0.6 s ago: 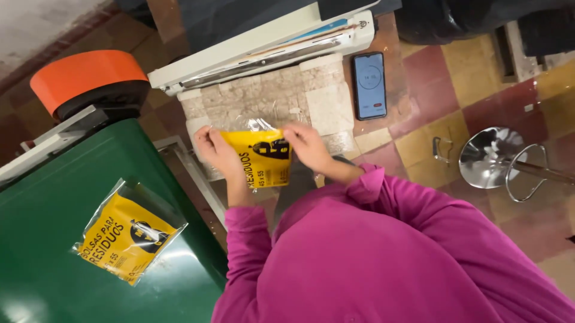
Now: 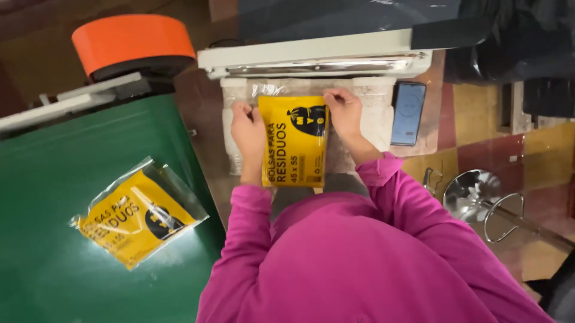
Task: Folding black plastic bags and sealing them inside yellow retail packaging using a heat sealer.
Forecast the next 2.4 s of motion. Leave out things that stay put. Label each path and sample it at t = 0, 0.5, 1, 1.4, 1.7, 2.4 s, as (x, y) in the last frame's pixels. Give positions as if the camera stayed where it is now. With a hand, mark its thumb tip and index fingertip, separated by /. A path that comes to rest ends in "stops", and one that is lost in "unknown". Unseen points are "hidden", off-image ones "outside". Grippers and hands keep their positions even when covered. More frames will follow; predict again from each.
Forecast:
yellow retail package of trash bags: (293, 140) (283, 114) (284, 112) (280, 110) (282, 108) (283, 105)
white heat sealer arm with black handle: (337, 47) (337, 47) (325, 52) (314, 51) stops
left hand: (256, 107)/(248, 107) (244, 80)/(241, 75) (244, 78)/(237, 81) (295, 91)/(285, 80) (314, 106)/(287, 80) (314, 132)/(269, 112)
right hand: (327, 92)/(327, 90) (313, 69)/(314, 67) (297, 42)/(314, 42) (300, 45)/(314, 43) (303, 45)/(315, 45) (307, 44)/(316, 43)

